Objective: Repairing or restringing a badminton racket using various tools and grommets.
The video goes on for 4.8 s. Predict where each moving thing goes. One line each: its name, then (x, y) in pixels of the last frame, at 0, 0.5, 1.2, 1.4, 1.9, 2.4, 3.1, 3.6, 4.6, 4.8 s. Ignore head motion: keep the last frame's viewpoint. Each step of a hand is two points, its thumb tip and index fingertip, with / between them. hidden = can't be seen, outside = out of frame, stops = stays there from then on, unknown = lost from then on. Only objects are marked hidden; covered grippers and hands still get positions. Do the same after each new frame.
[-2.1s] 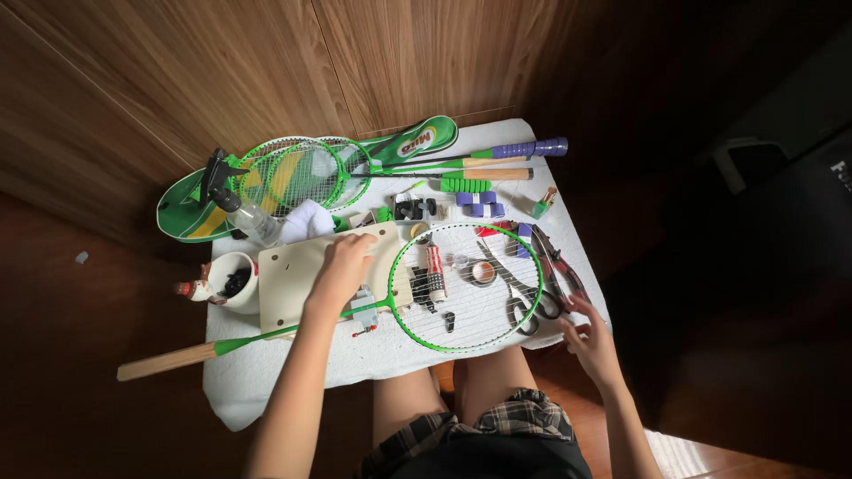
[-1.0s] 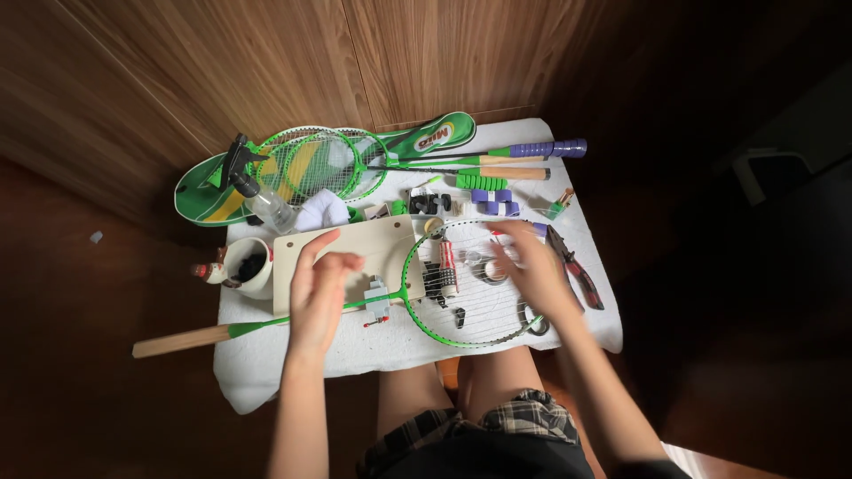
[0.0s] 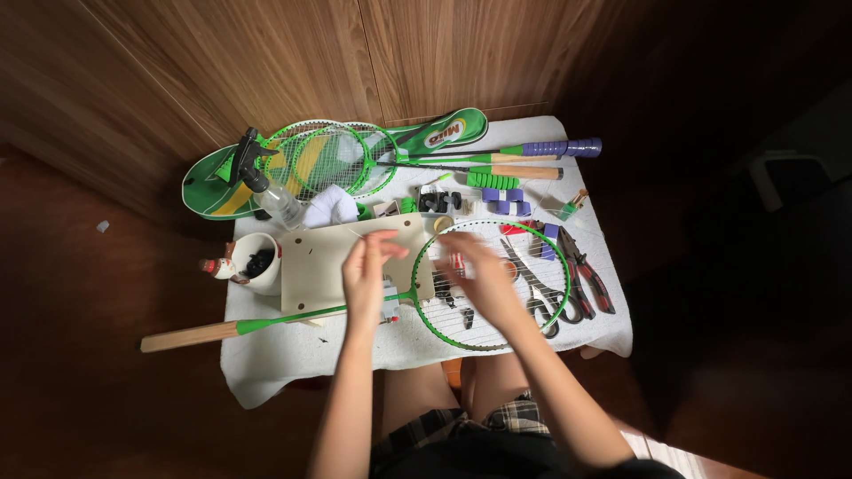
thin white racket string: (410, 249) (411, 228) (421, 223) (424, 221) (432, 217) (433, 228) (434, 244) (429, 221) (350, 374) (329, 415)
left hand: (378, 239)/(397, 236) (413, 225)/(412, 225) unknown
right hand: (445, 263)/(443, 239) (563, 279)/(556, 274) (567, 280)/(553, 278) (569, 281)/(555, 279) (571, 284)/(557, 280) (566, 286)/(553, 280) (566, 285)/(552, 281) (569, 285)/(554, 281) (567, 285)/(570, 273) (550, 258)/(560, 237)

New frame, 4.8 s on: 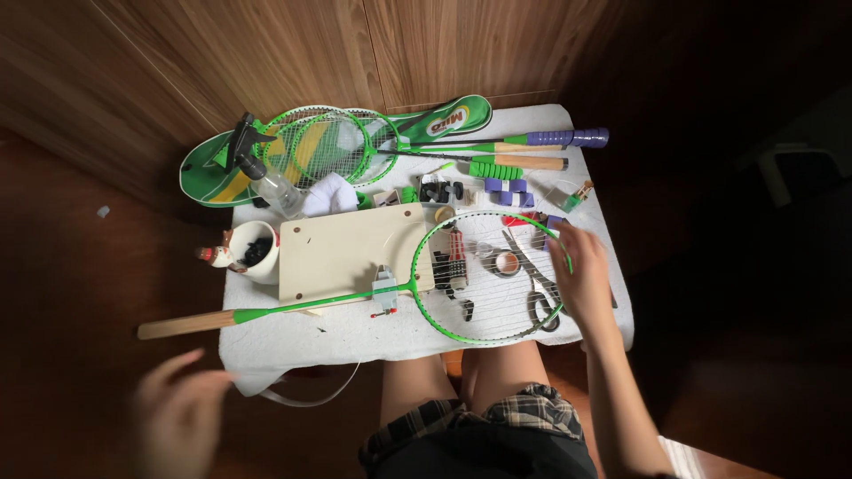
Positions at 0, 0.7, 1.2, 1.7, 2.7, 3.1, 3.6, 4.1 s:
thin white racket string: (319, 399) (425, 213) (351, 142) (413, 192) (411, 192) (282, 108) (423, 211) (292, 201)
left hand: (214, 383)/(222, 375) (424, 259)/(424, 254) (418, 253)/(415, 251) stops
right hand: (546, 245)/(557, 224) (423, 211)/(427, 206) (351, 131)/(360, 109) (413, 185)/(417, 181) (416, 200)/(414, 193) (299, 121)/(298, 81) (421, 218)/(424, 210) (321, 189)/(294, 153)

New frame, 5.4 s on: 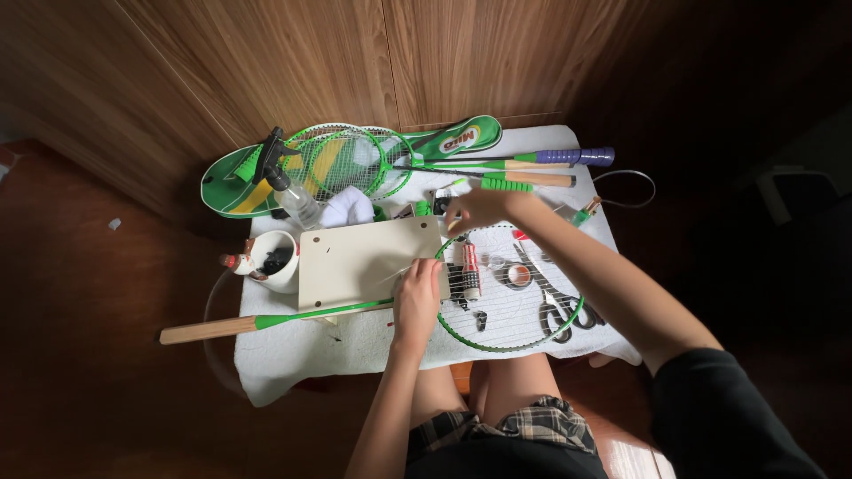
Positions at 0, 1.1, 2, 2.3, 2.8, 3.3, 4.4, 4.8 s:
thin white racket string: (446, 233) (351, 200) (393, 238) (443, 234) (442, 212) (468, 130) (397, 216) (364, 228)
right hand: (449, 232)/(447, 222) (365, 198)/(364, 174) (404, 198)/(397, 190) (445, 235)/(442, 230) (443, 210)/(446, 208) (469, 136)/(469, 134) (420, 213)/(417, 216) (413, 226)/(406, 223)

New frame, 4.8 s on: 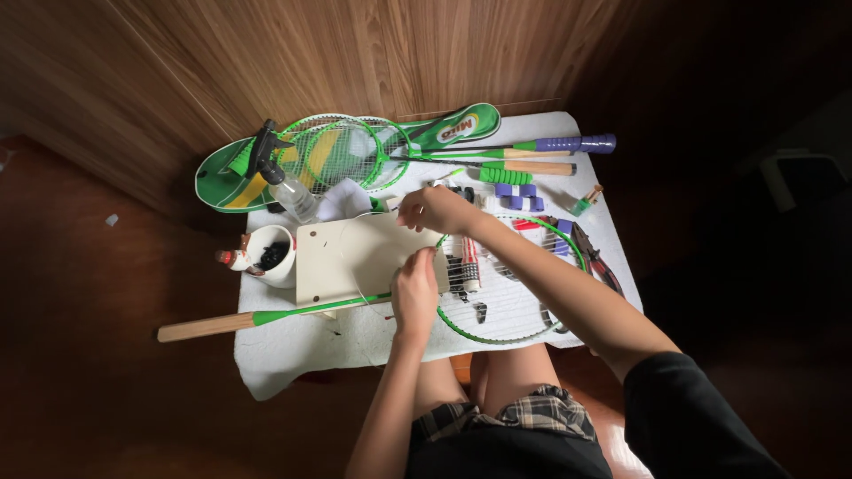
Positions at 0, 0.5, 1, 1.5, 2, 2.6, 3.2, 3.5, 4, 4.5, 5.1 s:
thin white racket string: (359, 224) (490, 224) (444, 220) (445, 223) (447, 222) (456, 221) (458, 222) (458, 222) (460, 225) (453, 223) (470, 215)
left hand: (428, 258)/(430, 251) (415, 240)/(419, 236) (451, 214)/(449, 212) (446, 218)/(446, 215) (444, 219)/(444, 216) (452, 214)/(453, 217) (451, 213)/(454, 218) (451, 213)/(453, 218) (456, 220)/(454, 221) (450, 220)/(451, 221) (440, 219)/(453, 203)
right hand: (410, 219)/(402, 217) (564, 219)/(548, 210) (671, 287)/(653, 280) (658, 296)/(639, 289) (659, 297)/(641, 290) (645, 294)/(627, 289) (641, 294)/(624, 288) (644, 296)/(626, 290) (569, 262)/(558, 254) (458, 228)/(466, 227) (491, 221)/(495, 216)

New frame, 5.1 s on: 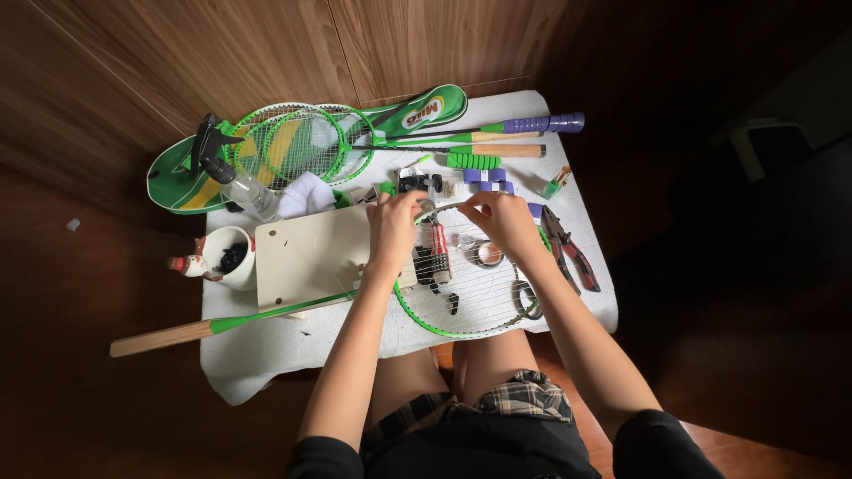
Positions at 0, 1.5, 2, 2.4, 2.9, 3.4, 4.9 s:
thin white racket string: (442, 208) (486, 229) (490, 231) (492, 232) (492, 233) (493, 223) (613, 207)
left hand: (413, 212)/(425, 195) (478, 220)/(472, 220) (478, 220)/(471, 219) (478, 221)/(472, 221) (481, 223)/(474, 222) (484, 215)/(479, 215) (406, 262)/(406, 254)
right hand: (463, 213)/(468, 208) (568, 247)/(569, 238) (558, 251)/(552, 243) (548, 256)/(542, 248) (549, 256)/(542, 249) (548, 245)/(541, 238) (716, 151)/(702, 166)

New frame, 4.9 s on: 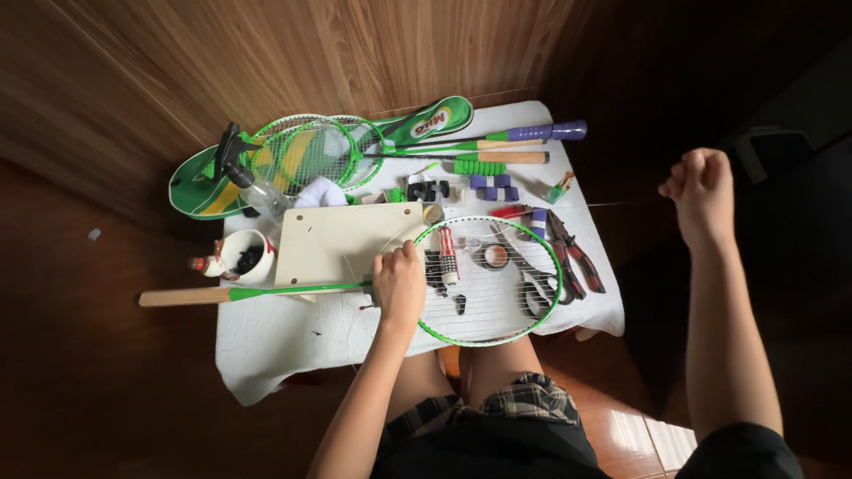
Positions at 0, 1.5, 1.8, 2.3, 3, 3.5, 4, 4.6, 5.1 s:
thin white racket string: (606, 205) (591, 217) (587, 234) (571, 222) (590, 208) (483, 208) (599, 173) (508, 188) (578, 155)
left hand: (410, 260)/(409, 252) (332, 301)/(327, 294) (393, 337)/(378, 322) (365, 361)/(364, 356) (304, 354)/(274, 335) (419, 244)/(410, 230) (411, 239)/(408, 236) stops
right hand: (699, 149)/(687, 164) (626, 185)/(606, 179) (608, 183)/(593, 172) (589, 192)/(576, 185) (613, 166)/(594, 162) (493, 204)/(490, 202) (674, 158)/(660, 158) (522, 180)/(514, 175) (612, 136)/(607, 140)

